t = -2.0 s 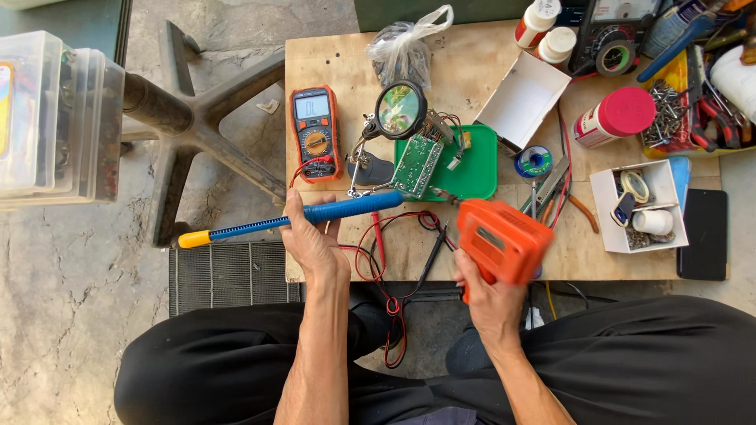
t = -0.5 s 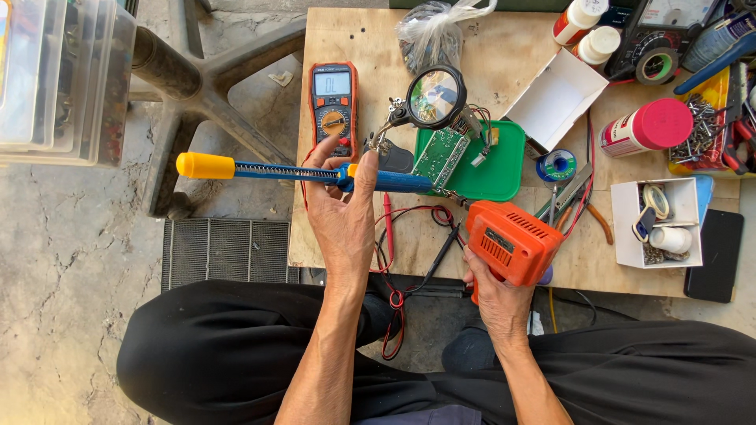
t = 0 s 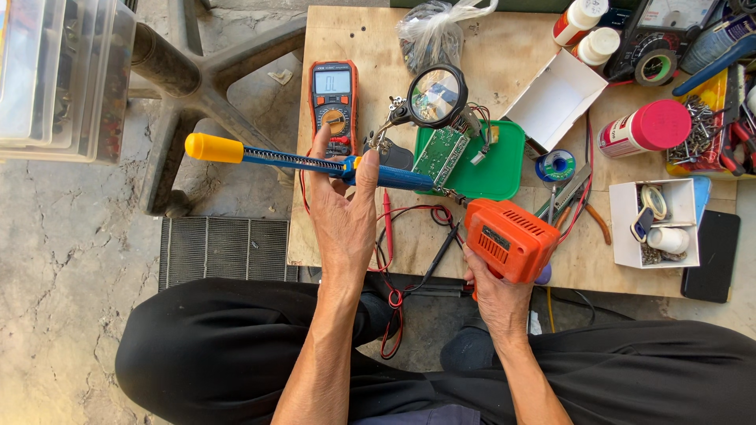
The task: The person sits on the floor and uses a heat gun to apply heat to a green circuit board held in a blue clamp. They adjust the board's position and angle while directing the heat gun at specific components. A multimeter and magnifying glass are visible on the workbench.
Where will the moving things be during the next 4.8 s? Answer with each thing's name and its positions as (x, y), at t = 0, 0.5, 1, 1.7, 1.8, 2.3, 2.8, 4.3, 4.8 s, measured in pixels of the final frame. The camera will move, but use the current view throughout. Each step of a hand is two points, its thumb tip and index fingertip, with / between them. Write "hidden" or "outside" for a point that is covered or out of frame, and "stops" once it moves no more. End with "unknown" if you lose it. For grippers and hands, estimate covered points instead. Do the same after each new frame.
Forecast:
blue desoldering pump with yellow cap: (324, 166) (334, 158) (341, 155) (343, 154) (334, 152) (332, 149) stops
left hand: (371, 156)/(317, 128) (381, 159)/(333, 142) (392, 161)/(336, 136) (394, 163)/(342, 137) (388, 160)/(332, 133) (380, 154)/(340, 137) (383, 154)/(342, 136) (374, 148)/(337, 133) (375, 147)/(338, 132)
right hand: (467, 248)/(469, 256) (466, 246)/(469, 254) (467, 244)/(469, 250) (465, 248)/(472, 248) (466, 246)/(472, 248) (471, 233)/(473, 241) (473, 235)/(476, 242) (469, 243)/(475, 246) (470, 241)/(474, 249)

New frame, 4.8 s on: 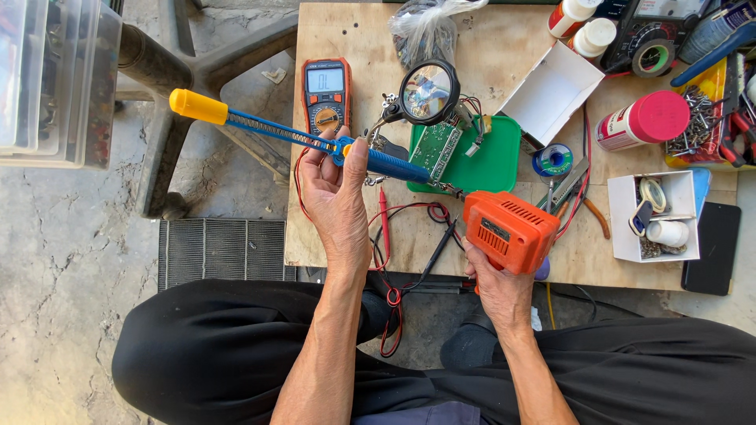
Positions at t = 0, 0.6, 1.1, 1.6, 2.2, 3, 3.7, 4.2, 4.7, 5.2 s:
blue desoldering pump with yellow cap: (323, 144) (326, 143) (339, 124) (278, 121) (463, 232) (473, 282) (478, 254) (336, 198) (337, 206) (318, 236)
orange soldering gun: (509, 233) (510, 231) (510, 232) (532, 240) (660, 253) (632, 241) outside outside (617, 267) (539, 231)
left hand: (365, 146)/(328, 131) (372, 146)/(335, 131) (389, 131)/(347, 117) (335, 120)/(285, 103) (450, 253)/(444, 207) (488, 296)/(492, 274) (470, 277)/(473, 244) (385, 198)/(369, 187) (360, 208)/(360, 193) (322, 223)/(334, 219)
right hand: (466, 239)/(469, 247) (464, 236)/(467, 247) (466, 235)/(469, 245) (484, 236)/(486, 239) (581, 243)/(589, 230) (568, 246)/(560, 228) (685, 231)/(701, 231) outside (586, 263)/(573, 268) (520, 252)/(506, 273)

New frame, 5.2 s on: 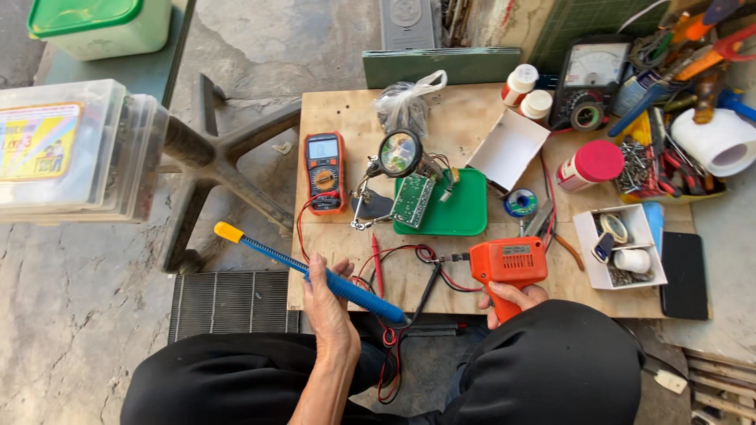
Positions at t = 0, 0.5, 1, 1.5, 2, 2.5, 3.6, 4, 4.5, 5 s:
blue desoldering pump with yellow cap: (311, 273) (317, 267) (328, 264) (335, 259) (321, 257) (285, 205) (316, 191) stops
orange soldering gun: (507, 263) (590, 281) (721, 352) (696, 331) (729, 343) hidden (483, 269) stops
left hand: (313, 260)/(325, 259) (326, 256)/(335, 253) (344, 247)/(346, 254) (351, 243)/(353, 249) (342, 242)/(342, 241) (310, 184)/(311, 188) (351, 177)/(342, 174) stops
right hand: (493, 283)/(484, 304) (560, 302)/(550, 297) (668, 347)/(657, 352) (652, 332)/(645, 338) (670, 338)/(665, 351) unknown

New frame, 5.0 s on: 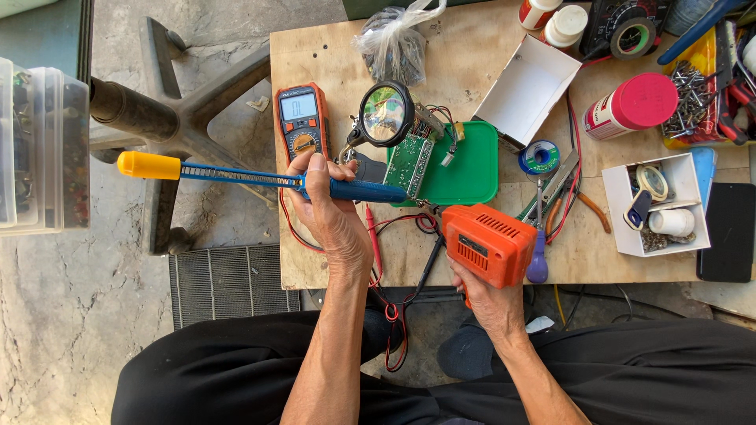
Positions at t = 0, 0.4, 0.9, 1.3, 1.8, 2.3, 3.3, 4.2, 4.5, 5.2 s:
blue desoldering pump with yellow cap: (278, 181) (275, 183) (276, 184) (280, 181) (281, 176) (281, 169) (432, 260) (444, 308) (453, 313) (275, 158)
orange soldering gun: (487, 244) (482, 249) (482, 249) (481, 249) (486, 247) (490, 244) (593, 252) (552, 251) (562, 247) (502, 241)
left hand: (318, 160)/(307, 154) (314, 161)/(304, 155) (308, 161)/(303, 157) (311, 160)/(306, 156) (312, 154)/(308, 151) (315, 149)/(308, 145) (431, 286)/(402, 267) (492, 330)/(477, 302) (508, 356)/(475, 302) (307, 171)/(313, 160)
right hand: (450, 260)/(453, 273) (453, 265)/(475, 232) (452, 268)/(470, 239) (453, 264)/(469, 237) (453, 262)/(462, 255) (454, 260)/(458, 270) (524, 251)/(531, 253) (504, 265)/(495, 253) (514, 256)/(505, 242) (457, 254)/(461, 266)

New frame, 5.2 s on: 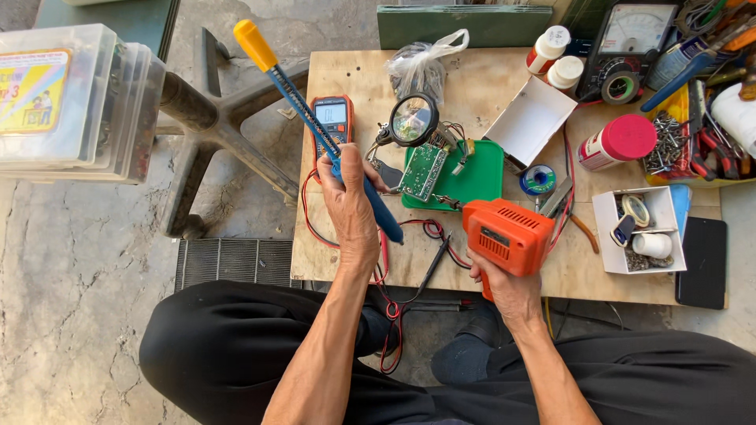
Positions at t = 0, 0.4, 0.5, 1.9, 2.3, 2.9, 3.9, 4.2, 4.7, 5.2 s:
blue desoldering pump with yellow cap: (324, 139) (307, 154) (306, 151) (310, 158) stops
left hand: (351, 151)/(352, 148) (339, 147)/(332, 142) (341, 143)/(333, 141) (339, 148)/(334, 143) (336, 150)/(333, 145) (335, 150)/(332, 146) stops
right hand: (466, 246)/(468, 258) (458, 256)/(463, 252) (460, 256)/(464, 252) (465, 254)/(475, 239) (466, 257)/(480, 229) (466, 253)/(472, 237) (468, 255)/(478, 236) (469, 254)/(479, 229) (469, 262)/(485, 229) (466, 259)/(479, 229)

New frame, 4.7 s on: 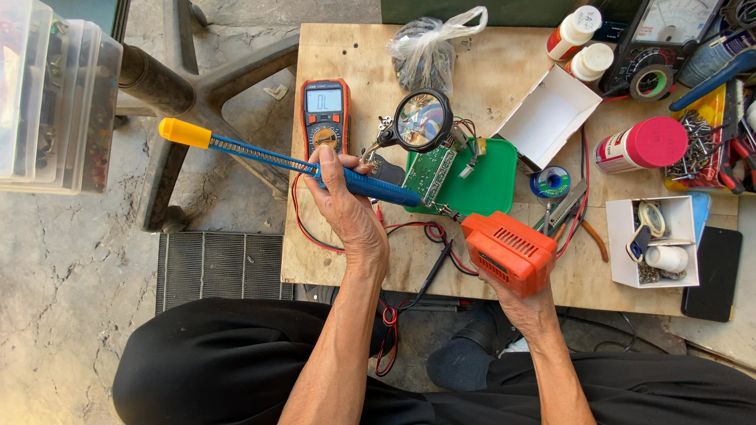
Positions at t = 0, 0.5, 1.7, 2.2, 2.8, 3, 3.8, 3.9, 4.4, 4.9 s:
blue desoldering pump with yellow cap: (301, 166) (302, 167) (311, 162) (321, 146) (378, 190) (472, 324) (463, 321) (469, 320) (460, 287) (381, 194)
orange soldering gun: (508, 251) (504, 251) (506, 249) (507, 249) (607, 271) (707, 273) (603, 268) (615, 269) (701, 292) outside
left hand: (325, 154)/(323, 151) (325, 155)/(322, 151) (331, 150)/(330, 144) (357, 138)/(350, 130) (416, 217)/(395, 195) (427, 312)/(442, 302) (486, 333)/(499, 312) (491, 335)/(503, 312) (444, 297)/(461, 273) (417, 201)/(409, 185)
right hand: (475, 273)/(494, 238) (471, 270)/(487, 238) (466, 264)/(478, 233) (464, 264)/(478, 233) (547, 273)/(588, 234) (620, 267)/(627, 241) (543, 268)/(551, 260) (547, 266)/(554, 259) (626, 267)/(632, 269) (696, 340)/(684, 343)

